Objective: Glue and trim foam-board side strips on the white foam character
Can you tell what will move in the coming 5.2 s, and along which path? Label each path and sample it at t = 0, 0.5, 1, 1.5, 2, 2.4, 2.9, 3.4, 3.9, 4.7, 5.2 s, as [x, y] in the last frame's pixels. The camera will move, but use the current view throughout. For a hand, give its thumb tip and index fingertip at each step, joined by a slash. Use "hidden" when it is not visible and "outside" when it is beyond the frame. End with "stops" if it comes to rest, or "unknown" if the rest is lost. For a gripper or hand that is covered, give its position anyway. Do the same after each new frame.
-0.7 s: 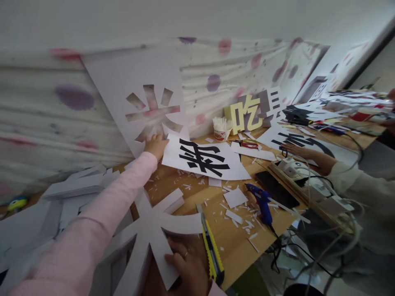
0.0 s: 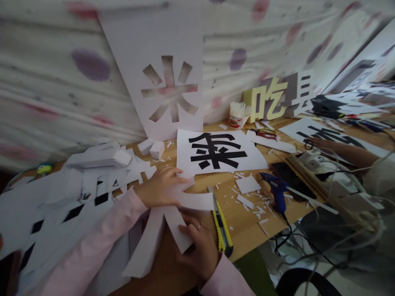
white foam character: [168, 201] [165, 207] [167, 209] [167, 211] [167, 207] [168, 207] [168, 207] [164, 204] [167, 202] [169, 198] [165, 199]
left hand: [181, 202]/[185, 182] [169, 224]/[186, 207] [167, 231]/[180, 214] [170, 232]/[180, 213] [168, 233]/[179, 213] [169, 233]/[179, 213] [167, 234]/[180, 214] [179, 209]/[178, 211] [177, 199]/[181, 204] [182, 206]/[170, 220] [175, 194]/[170, 202]
right hand: [179, 249]/[178, 233] [180, 248]/[177, 232] [178, 247]/[177, 231] [180, 246]/[177, 231] [180, 246]/[177, 231] [181, 249]/[177, 230] [181, 248]/[177, 231] [180, 251]/[176, 232] [177, 254]/[174, 232] stops

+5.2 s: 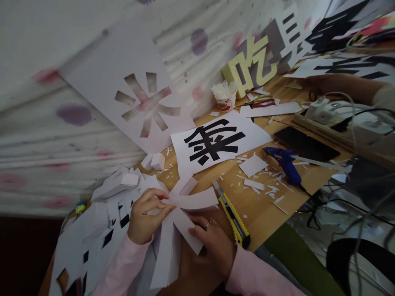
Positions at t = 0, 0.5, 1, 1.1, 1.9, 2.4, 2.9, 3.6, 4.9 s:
white foam character: [168, 207] [173, 206] [172, 205] [171, 206] [175, 202] stops
left hand: [170, 201]/[168, 210] [186, 163]/[190, 154] [165, 214]/[166, 204] [175, 227]/[169, 197] [186, 233]/[171, 190] [181, 214]/[174, 185] [186, 213]/[177, 180] [188, 211]/[180, 180] [188, 212]/[181, 184]
right hand: [195, 253]/[188, 234] [192, 254]/[187, 234] [195, 255]/[188, 233] [195, 255]/[188, 234] [194, 245]/[190, 223] [197, 233]/[187, 211] [196, 234]/[190, 227] [202, 240]/[190, 212] [204, 239]/[194, 220]

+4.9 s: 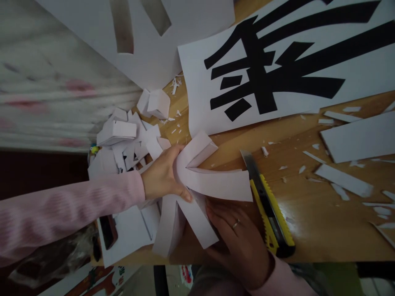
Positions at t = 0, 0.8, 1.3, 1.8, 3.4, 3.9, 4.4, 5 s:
small white foam-board strip: [344, 181] [344, 181] [344, 181] [344, 181] [335, 178] [234, 199] [194, 195] [199, 201]
right hand: [216, 234]/[204, 211] [208, 244]/[206, 213] [214, 227]/[206, 216] [214, 232]/[204, 219] [349, 180]/[360, 182] [248, 210]/[240, 206] [208, 206]/[202, 201] [208, 215]/[206, 208]

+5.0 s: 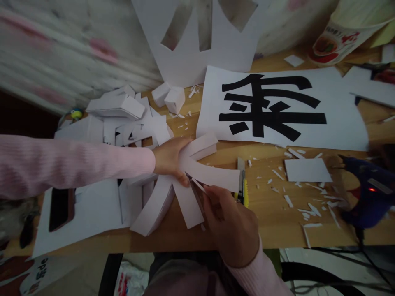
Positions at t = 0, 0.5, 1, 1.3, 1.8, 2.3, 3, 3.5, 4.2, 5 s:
small white foam-board strip: [198, 184] [192, 182] [196, 186] [199, 189] [201, 195] [205, 201] [211, 211] [209, 214] [213, 209] [221, 204]
right hand: [208, 193]/[206, 189] [204, 186]/[203, 197] [213, 191]/[208, 198] [216, 193]/[210, 200] [218, 198]/[214, 204] [222, 208]/[220, 209] [220, 218]/[232, 216] [215, 222]/[228, 223] [222, 214]/[213, 206] [226, 213]/[222, 207]

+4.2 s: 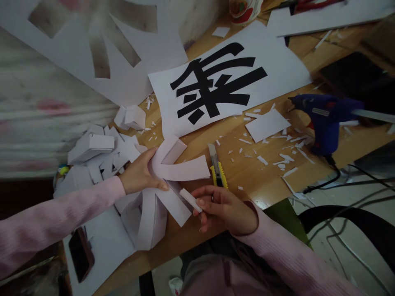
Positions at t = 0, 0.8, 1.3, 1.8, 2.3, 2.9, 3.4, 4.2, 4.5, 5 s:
small white foam-board strip: [191, 201] [197, 193] [187, 191] [180, 191] [180, 192] [180, 195] [189, 207] [227, 172] [196, 186] [155, 189]
right hand: [194, 202]/[193, 197] [202, 198]/[198, 195] [195, 194]/[190, 192] [188, 196]/[182, 196] [188, 195]/[183, 198] [188, 196]/[187, 206] [195, 207]/[193, 216] [237, 180]/[233, 165] [202, 193]/[208, 183] [152, 198]/[170, 185]

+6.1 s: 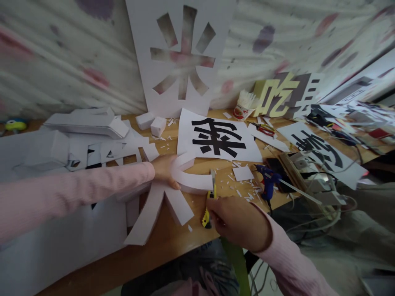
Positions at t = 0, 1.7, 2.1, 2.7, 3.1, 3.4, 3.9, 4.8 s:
small white foam-board strip: hidden hidden [188, 201] [231, 155] [245, 169] [244, 169] [245, 169] [241, 166]
right hand: [217, 218]/[214, 217] [220, 222]/[216, 223] [197, 193]/[208, 189] [244, 160]/[257, 159] [252, 169]/[251, 171] [250, 171]/[248, 173] [252, 175]/[253, 174] [189, 184]/[186, 188]

